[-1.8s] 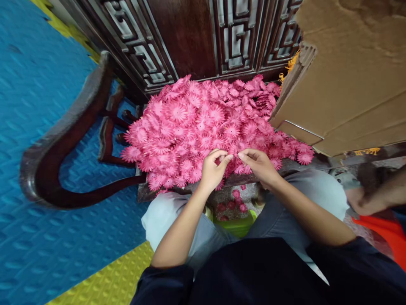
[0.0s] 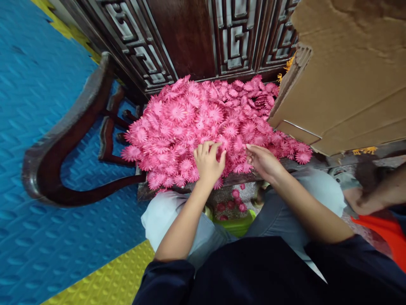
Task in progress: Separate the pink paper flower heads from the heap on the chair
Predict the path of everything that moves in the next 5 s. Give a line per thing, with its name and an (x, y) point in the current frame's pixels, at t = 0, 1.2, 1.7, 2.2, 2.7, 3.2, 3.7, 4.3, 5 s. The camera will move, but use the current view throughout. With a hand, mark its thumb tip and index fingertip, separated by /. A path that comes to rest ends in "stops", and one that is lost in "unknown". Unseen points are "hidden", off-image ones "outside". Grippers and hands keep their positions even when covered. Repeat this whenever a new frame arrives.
stack of pink paper flower heads: (240, 147) (232, 156) (233, 153) (240, 151) (237, 153) (234, 154) (243, 149) (234, 154) (235, 149)
left hand: (225, 152)/(222, 145) (231, 156)/(229, 160) (229, 155)/(230, 158) (205, 147)/(206, 150) (233, 155)/(230, 153) (228, 155)/(229, 157) (209, 144)/(209, 149) (233, 158)/(225, 152) (221, 152)/(222, 156)
right hand: (246, 145)/(248, 150) (234, 157)/(234, 159) (235, 152)/(237, 158) (243, 147)/(245, 156) (238, 151)/(238, 156) (238, 151)/(240, 158) (248, 143)/(249, 149) (237, 153)/(237, 157) (240, 150)/(242, 155)

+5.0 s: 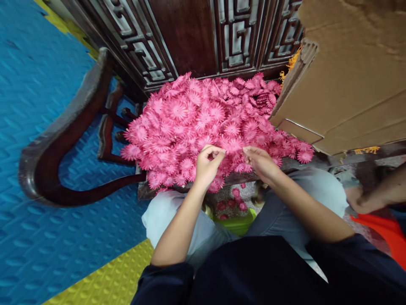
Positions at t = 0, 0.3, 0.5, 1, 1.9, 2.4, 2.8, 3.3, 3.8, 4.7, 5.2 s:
stack of pink paper flower heads: (237, 148) (242, 149) (241, 149) (238, 151) (237, 152) (235, 154) (232, 156) (224, 160) (225, 160) (219, 155) (220, 154)
pink paper flower head: (230, 147) (208, 141) (184, 135) hidden hidden hidden hidden hidden hidden hidden hidden
pink paper flower head: hidden hidden hidden hidden hidden hidden hidden (216, 198) (216, 198) (216, 198) (223, 189)
left hand: (223, 151)/(223, 155) (200, 144)/(200, 148) (177, 139)/(176, 141) (196, 143)/(195, 141) (216, 195)/(216, 184) (217, 184)/(215, 180) (204, 173)/(204, 169) (202, 178)/(201, 180) (175, 163)/(169, 167) (171, 153)/(162, 144) (225, 192)/(224, 190)
right hand: (243, 149)/(244, 155) (246, 146)/(249, 152) (245, 147)/(247, 151) (241, 150)/(243, 152) (238, 149)/(240, 153) (239, 151)/(241, 154) (235, 153)/(238, 157) (227, 158)/(230, 161) (228, 157)/(233, 160) (223, 152)/(226, 155) (224, 151)/(227, 154)

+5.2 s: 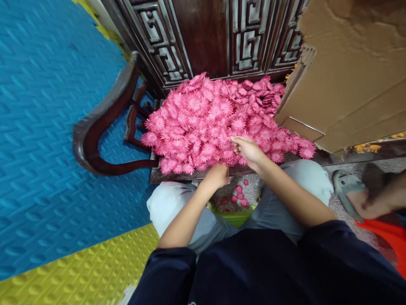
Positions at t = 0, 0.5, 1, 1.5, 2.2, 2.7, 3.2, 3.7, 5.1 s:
pink paper flower head: (227, 173) (222, 166) (193, 142) hidden hidden hidden hidden hidden hidden
left hand: (229, 179)/(229, 177) (219, 169)/(219, 169) (196, 142)/(191, 138) (226, 145)/(224, 145) (224, 145)/(224, 147) (218, 141)/(220, 145) (222, 144)/(222, 144) stops
right hand: (231, 138)/(233, 141) (232, 137)/(234, 141) (227, 143)/(231, 148) (227, 142)/(226, 145) (225, 143)/(226, 146) (225, 139)/(228, 146) (226, 140)/(229, 146) (230, 135)/(234, 146) (223, 144)/(224, 145)

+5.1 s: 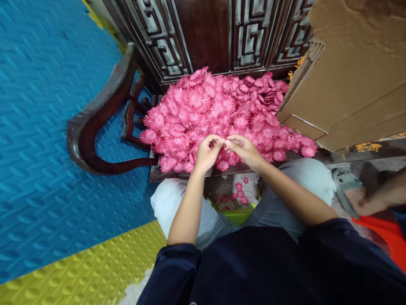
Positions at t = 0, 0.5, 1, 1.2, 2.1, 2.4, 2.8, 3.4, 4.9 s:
stack of pink paper flower heads: (225, 141) (228, 135) (224, 137) (228, 139) (229, 140) (229, 140) (228, 141) (237, 135) (224, 127)
left hand: (226, 141)/(224, 143) (194, 132)/(194, 136) (209, 132)/(206, 133) (228, 142)/(226, 142) (228, 142)/(228, 143) (228, 141)/(227, 144) (226, 142)/(224, 146) (189, 129)/(188, 133) (211, 138)/(211, 135)
right hand: (226, 142)/(227, 144) (233, 136)/(236, 142) (230, 139)/(232, 143) (230, 141)/(229, 142) (230, 141)/(230, 140) (230, 142)/(230, 141) (228, 142)/(231, 144) (241, 132)/(241, 132) (228, 126)/(226, 126)

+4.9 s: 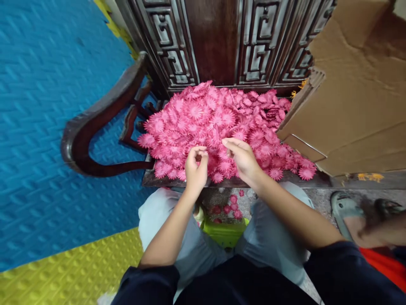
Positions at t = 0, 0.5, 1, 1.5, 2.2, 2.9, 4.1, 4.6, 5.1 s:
stack of pink paper flower heads: (219, 143) (221, 148) (215, 143) (223, 145) (220, 148) (237, 140) (223, 148) stops
left hand: (206, 152)/(206, 149) (218, 147)/(220, 146) (213, 148)/(214, 145) (222, 146)/(220, 145) (218, 147)/(217, 149) (190, 137)/(189, 141) (223, 150)/(220, 149) (220, 150)/(220, 153) (218, 150)/(217, 151)
right hand: (222, 143)/(221, 142) (224, 151)/(223, 150) (218, 143)/(217, 143) (224, 147)/(222, 147) (221, 147)/(222, 149) (240, 137)/(240, 138) (224, 148)/(223, 148) (224, 148)/(223, 148) (226, 144)/(228, 148)

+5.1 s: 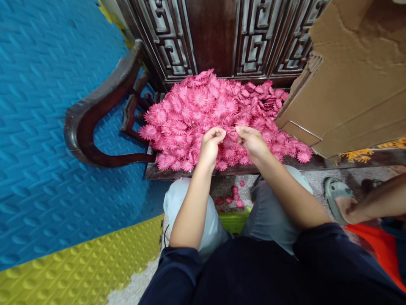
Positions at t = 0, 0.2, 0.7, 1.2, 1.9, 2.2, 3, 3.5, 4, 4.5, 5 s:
pink paper flower head: hidden (224, 129) (215, 131) hidden hidden hidden hidden hidden hidden hidden hidden
left hand: (226, 134)/(225, 135) (219, 132)/(218, 132) (210, 129)/(212, 131) (223, 134)/(225, 135) (221, 132)/(223, 133) (224, 132)/(226, 134) stops
right hand: (234, 127)/(235, 132) (239, 124)/(243, 130) (240, 127)/(242, 130) (228, 134)/(229, 136) (230, 130)/(233, 133) (227, 132)/(227, 132) (227, 133)/(227, 137) (228, 133)/(227, 135) (228, 133)/(227, 131) (229, 132)/(225, 130) (228, 133)/(227, 132)

